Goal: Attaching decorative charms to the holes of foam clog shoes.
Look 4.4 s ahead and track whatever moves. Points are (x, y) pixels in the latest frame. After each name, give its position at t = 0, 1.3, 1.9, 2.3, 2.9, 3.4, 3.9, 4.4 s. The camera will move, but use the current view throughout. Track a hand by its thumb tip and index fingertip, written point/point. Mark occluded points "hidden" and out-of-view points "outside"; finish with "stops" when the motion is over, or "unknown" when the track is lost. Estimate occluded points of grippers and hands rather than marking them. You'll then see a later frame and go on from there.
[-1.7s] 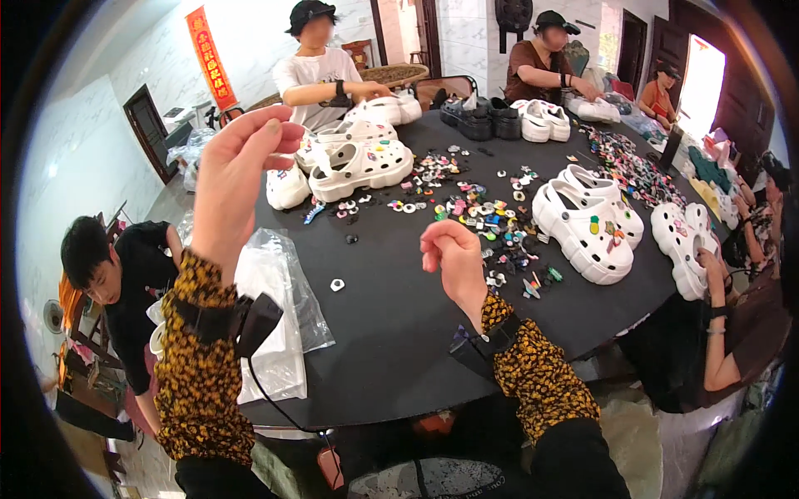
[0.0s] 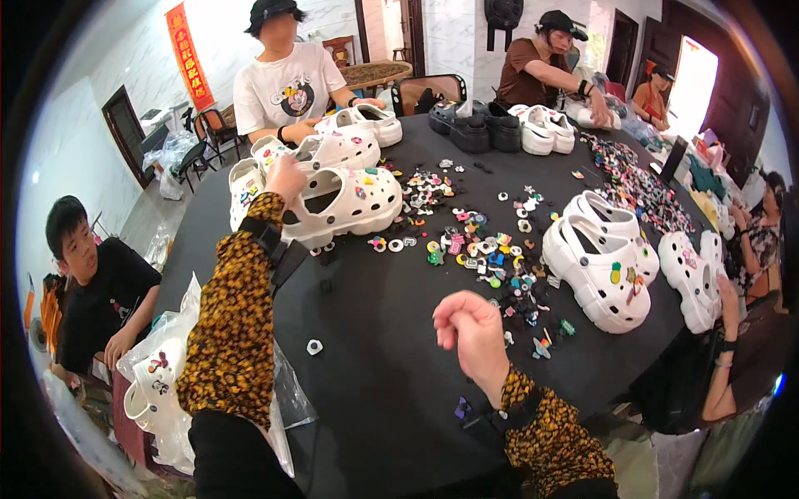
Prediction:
white clog with teal and yellow charms: (342, 206) (374, 357) (369, 351) (370, 351) (371, 354) stops
white clog with pink charms: (327, 155) (350, 275) stops
left hand: (299, 175)/(296, 167) (316, 324)/(326, 319) (348, 340)/(354, 348) (353, 352)/(356, 348) (358, 359)/(363, 344) stops
right hand: (450, 315)/(436, 316) (505, 260)/(499, 250) (510, 267)/(503, 259) (493, 273)/(496, 260) (499, 263)/(498, 255) (498, 263)/(490, 251) (498, 262)/(492, 251) (494, 265)/(487, 256)

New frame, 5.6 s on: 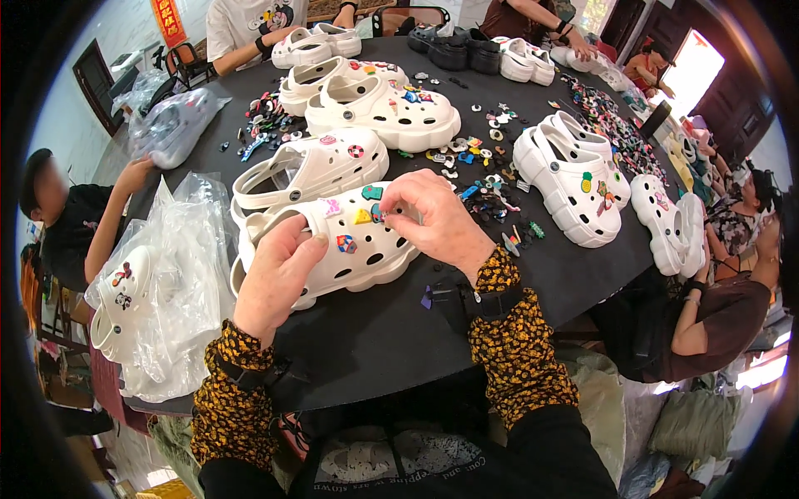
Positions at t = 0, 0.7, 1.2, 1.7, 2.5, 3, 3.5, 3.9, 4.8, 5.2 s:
blue-grey cartoon charm: (378, 212) (393, 201) (397, 205) (381, 206) (374, 209) hidden hidden hidden hidden hidden
left hand: (322, 238)/(328, 229) (324, 237)/(328, 231) (323, 236)/(329, 227) (323, 238)/(332, 219) (321, 243)/(322, 231) (323, 243)/(324, 232) (319, 239)/(322, 231) (318, 236)/(320, 230) (314, 238)/(309, 241) (310, 242)/(317, 235)
right hand: (391, 220)/(388, 212) (388, 218)/(403, 197) (397, 219)/(400, 200) (392, 216)/(393, 206) (398, 224)/(386, 215) (386, 232)/(382, 222) (392, 221)/(389, 216) (386, 203)/(388, 201) (390, 226)/(382, 208) (381, 235)/(373, 223)

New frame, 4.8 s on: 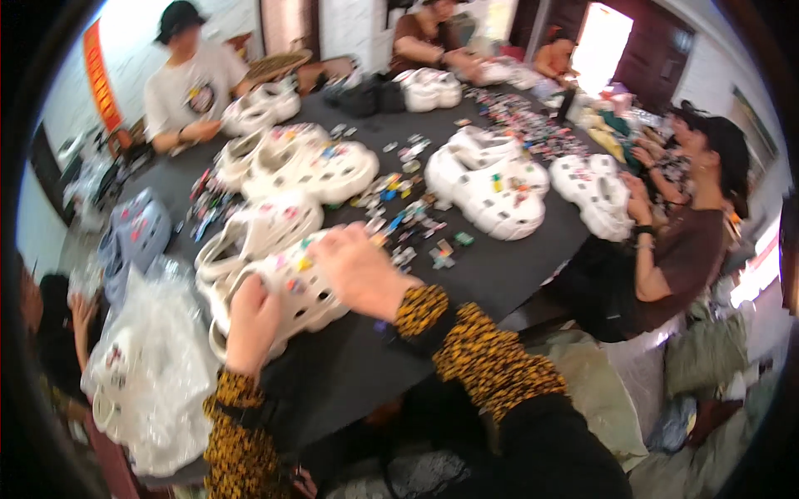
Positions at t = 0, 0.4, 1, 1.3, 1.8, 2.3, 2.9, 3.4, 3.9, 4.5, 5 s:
white clog with teal and yellow charms: (285, 293) (280, 294) (289, 292) (288, 297) (289, 295) (300, 309) stops
blue-grey cartoon charm: hidden hidden hidden (319, 252) (322, 251) (337, 278) stops
small blue charm: hidden hidden hidden hidden hidden hidden hidden hidden hidden (369, 193) (326, 234)
left hand: (270, 294)/(267, 298) (268, 298)/(272, 291) (276, 294)/(275, 291) (275, 291)/(272, 290) (278, 291)/(276, 289) (275, 306)/(273, 304) (244, 237)/(239, 236) (256, 255)/(259, 246) (262, 275)/(269, 269) (274, 269)/(274, 268) (269, 246)/(266, 254)
right hand: (330, 269)/(319, 256) (325, 280)/(316, 271) (330, 276)/(325, 269) (336, 255)/(325, 249) (335, 250)/(329, 245) (391, 200)/(387, 197) (386, 189)/(381, 187) (410, 186)/(402, 182) (389, 195)/(382, 193) (376, 182)/(370, 180) (330, 229)/(321, 223)

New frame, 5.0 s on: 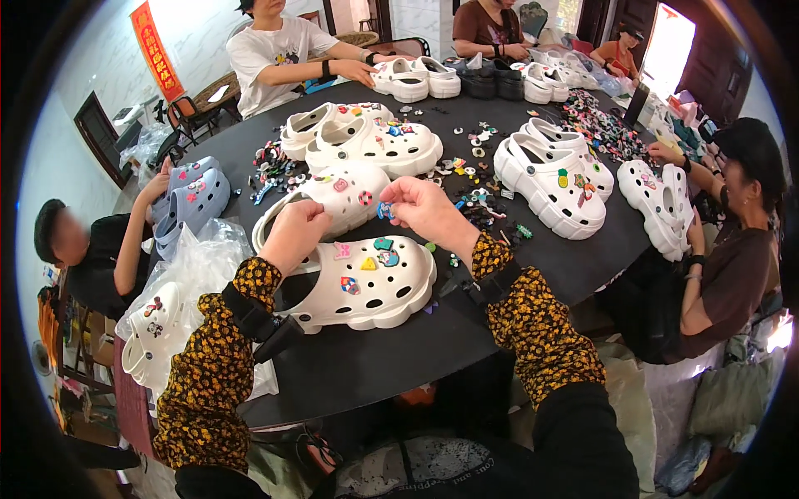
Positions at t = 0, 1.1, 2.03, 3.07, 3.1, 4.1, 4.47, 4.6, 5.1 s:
white clog with teal and yellow charms: (347, 284) (344, 283) (328, 305) stops
blue-grey cartoon charm: (388, 258) (384, 258) (364, 287) stops
small blue charm: (385, 211) (466, 171) hidden hidden hidden hidden hidden hidden hidden
round yellow charm: hidden hidden hidden (436, 175) (438, 176) (370, 195) (339, 195) stops
left hand: (326, 217)/(322, 224) (326, 311)/(310, 283) (308, 189)/(316, 189) (315, 198)/(314, 206) (316, 198)/(314, 207) (319, 200)/(318, 209) (321, 198)/(320, 208) (323, 198)/(322, 208) (327, 201)/(325, 217)
right hand: (389, 206)/(380, 199) (475, 175)/(473, 161) (429, 178)/(424, 175) (442, 177)/(435, 174) (443, 178)/(435, 175) (374, 192)/(375, 191) (344, 189)/(343, 184) (345, 185)/(345, 180) (344, 196)/(344, 192)

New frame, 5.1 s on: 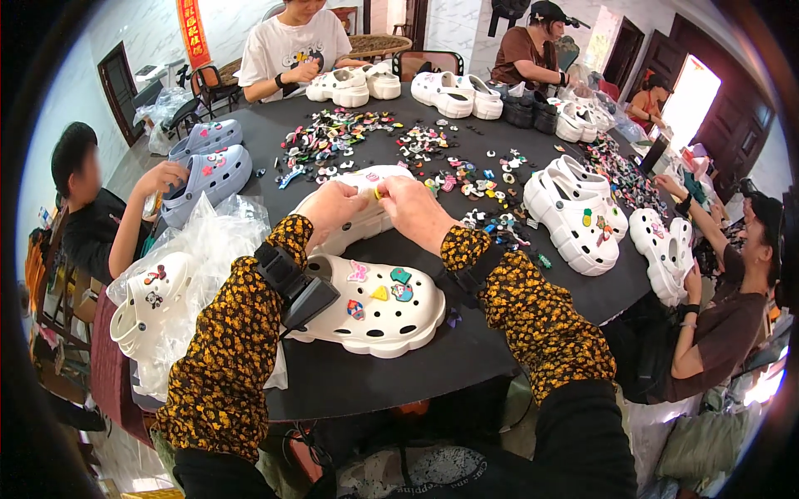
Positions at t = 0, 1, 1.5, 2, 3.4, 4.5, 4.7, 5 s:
white clog with pink charms: (360, 207) (359, 208) (361, 207) (359, 208) (337, 216) (371, 206) (394, 217) (373, 213)
round yellow charm: (377, 193) (378, 194) (379, 196) (373, 197) hidden (387, 210) hidden hidden
left hand: (366, 198)/(360, 213) (370, 204)/(366, 210) (368, 205)/(371, 207) (363, 206)/(365, 210) (264, 212)/(276, 195) (254, 245)/(263, 240) (261, 246)/(275, 244) (262, 244)/(284, 246)
right hand: (385, 197)/(385, 193) (386, 196)/(387, 195) (390, 214)/(380, 204) (396, 223)/(375, 204) (369, 203)/(357, 196) (313, 251)/(316, 238) (329, 242)/(327, 228) (322, 219)/(328, 206)

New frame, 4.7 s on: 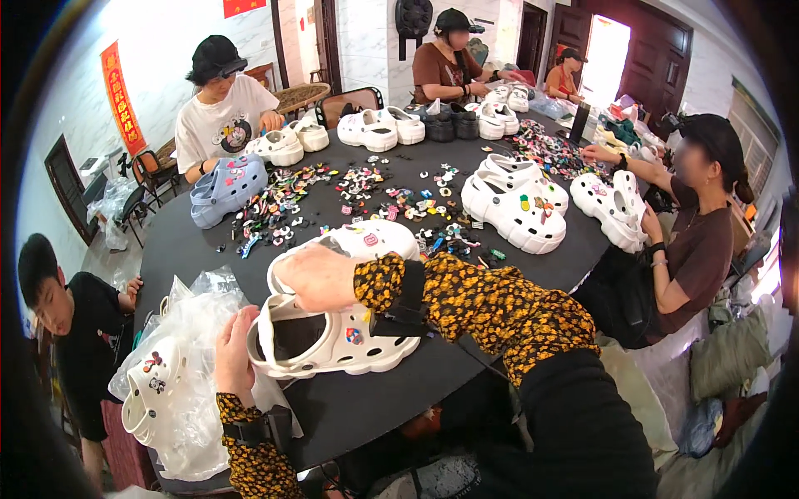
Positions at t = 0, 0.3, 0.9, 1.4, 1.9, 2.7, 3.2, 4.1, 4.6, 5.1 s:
white clog with teal and yellow charms: (337, 337) (337, 337) (334, 338) (337, 327) (394, 213) (475, 225) (476, 225) (452, 240) (452, 217) (466, 141)
white clog with pink charms: (350, 256) (330, 258) (324, 264) (321, 262) (379, 133) (408, 246) (408, 246) (392, 249) (370, 204) (418, 125)
blue-grey cartoon charm: hidden hidden hidden hidden hidden (449, 183) (444, 177) (431, 192) hidden hidden
left hand: (240, 313)/(252, 308) (241, 310)/(261, 308) (242, 316)/(254, 304) (231, 312)/(247, 297) (245, 313)/(262, 311) (258, 317)/(273, 319) (265, 318)/(279, 321) (273, 321)/(285, 326) (273, 324)/(285, 328) (275, 328)/(287, 331)
right hand: (300, 293)/(294, 282) (287, 274)/(290, 261) (281, 307)/(281, 288) (298, 265)/(300, 256) (390, 173)/(388, 167) (477, 248)/(463, 230) (485, 230)/(480, 211) (436, 275)/(423, 257) (413, 182)/(419, 173) (446, 124)/(453, 119)

